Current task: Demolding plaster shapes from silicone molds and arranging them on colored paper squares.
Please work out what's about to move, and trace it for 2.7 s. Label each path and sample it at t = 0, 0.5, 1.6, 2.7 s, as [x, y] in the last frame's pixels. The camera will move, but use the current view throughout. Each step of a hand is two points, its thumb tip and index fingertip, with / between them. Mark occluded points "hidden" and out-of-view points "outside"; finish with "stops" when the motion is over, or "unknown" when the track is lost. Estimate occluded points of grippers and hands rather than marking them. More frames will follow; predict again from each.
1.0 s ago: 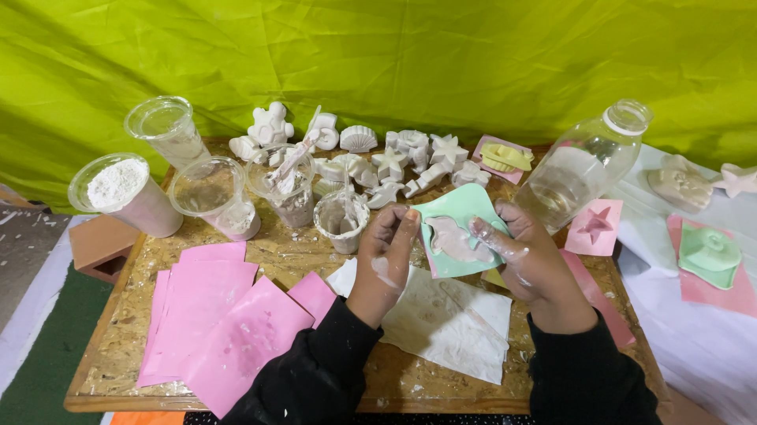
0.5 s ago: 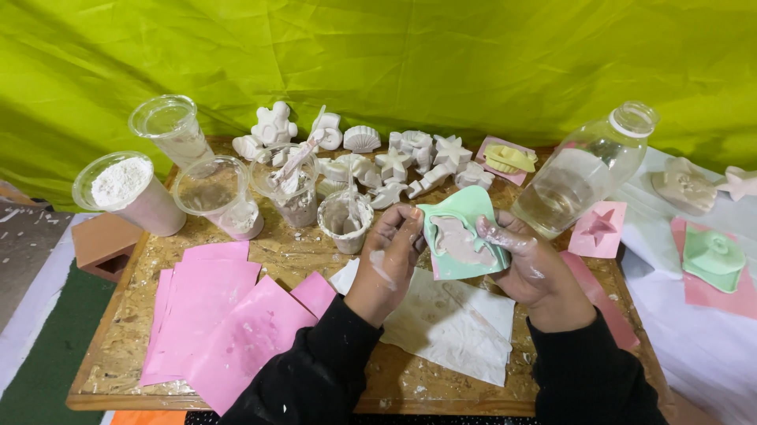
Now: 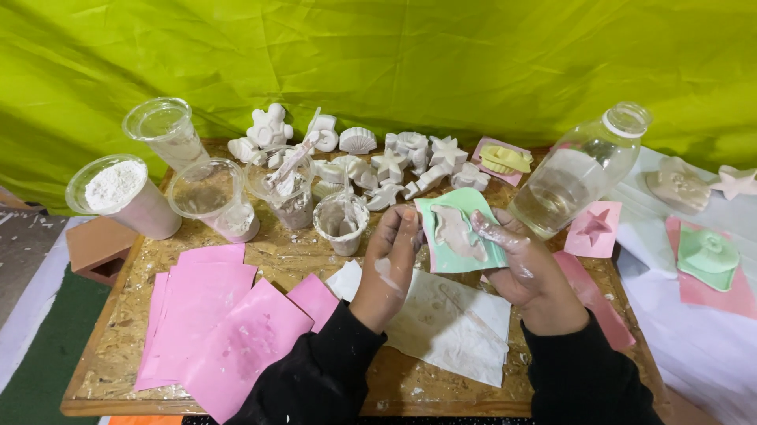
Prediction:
mint green silicone mold with plaster dolphin: [459, 233] [471, 218] [455, 224] [457, 223]
left hand: [409, 215]/[421, 229] [444, 236]/[433, 243] [449, 230]/[441, 218] [448, 238]/[441, 217]
right hand: [475, 215]/[469, 217] [483, 204]/[473, 201] [469, 220]/[474, 229] [470, 219]/[469, 206]

